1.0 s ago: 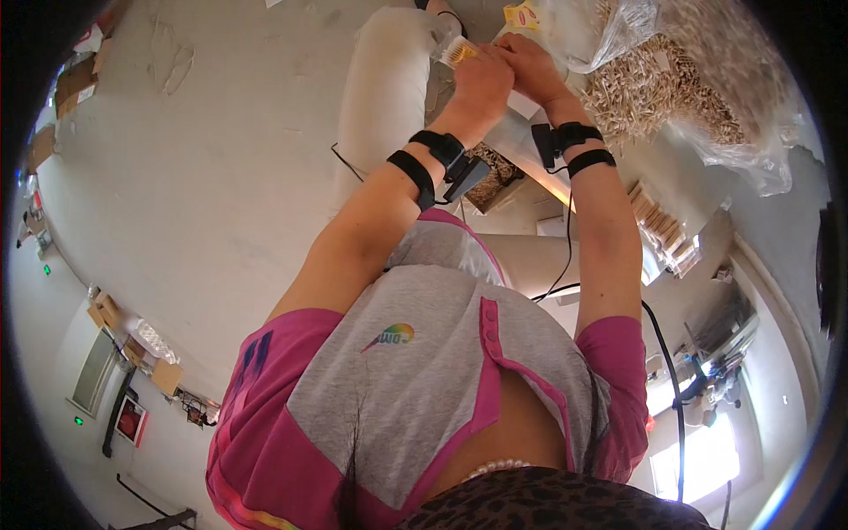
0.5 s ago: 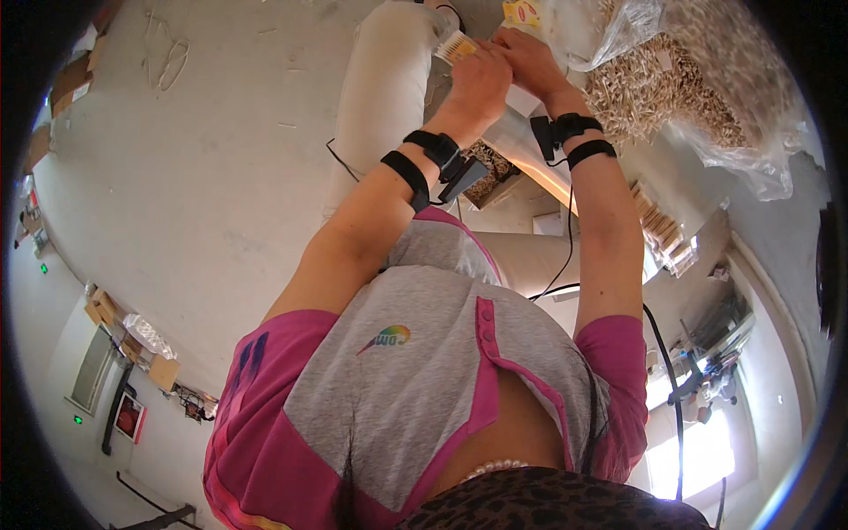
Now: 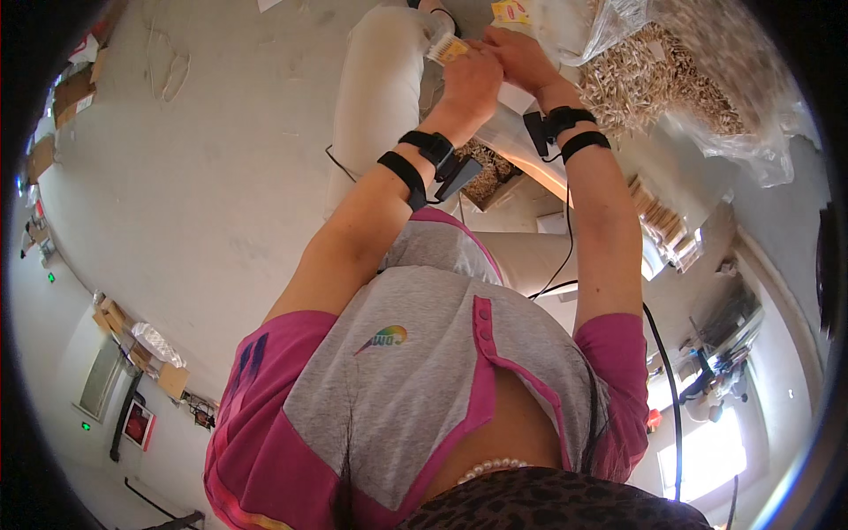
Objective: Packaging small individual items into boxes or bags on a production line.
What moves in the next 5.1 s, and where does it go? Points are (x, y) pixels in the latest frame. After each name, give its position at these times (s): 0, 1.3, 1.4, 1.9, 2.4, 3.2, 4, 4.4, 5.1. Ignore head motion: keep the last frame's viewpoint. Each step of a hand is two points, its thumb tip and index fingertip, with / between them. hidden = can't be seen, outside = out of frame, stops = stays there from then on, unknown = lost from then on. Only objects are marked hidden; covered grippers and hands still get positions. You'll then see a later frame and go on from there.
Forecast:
clear cotton swab packet with yellow label: (452, 50) (436, 36) (436, 35) (430, 38) (447, 50) stops
left hand: (482, 76)/(474, 44) (455, 53)/(448, 45) (457, 54)/(449, 46) (461, 56)/(452, 45) (482, 71)/(477, 56) (485, 73)/(477, 56) (442, 30)/(442, 37) (443, 26)/(445, 52) (426, 18)/(445, 46)
right hand: (486, 58)/(461, 40) (442, 76)/(466, 48) (443, 77)/(467, 49) (455, 84)/(469, 58) (484, 69)/(476, 48) (488, 64)/(476, 43) (472, 56)/(477, 64) (479, 60)/(485, 65) (479, 65)/(486, 61)

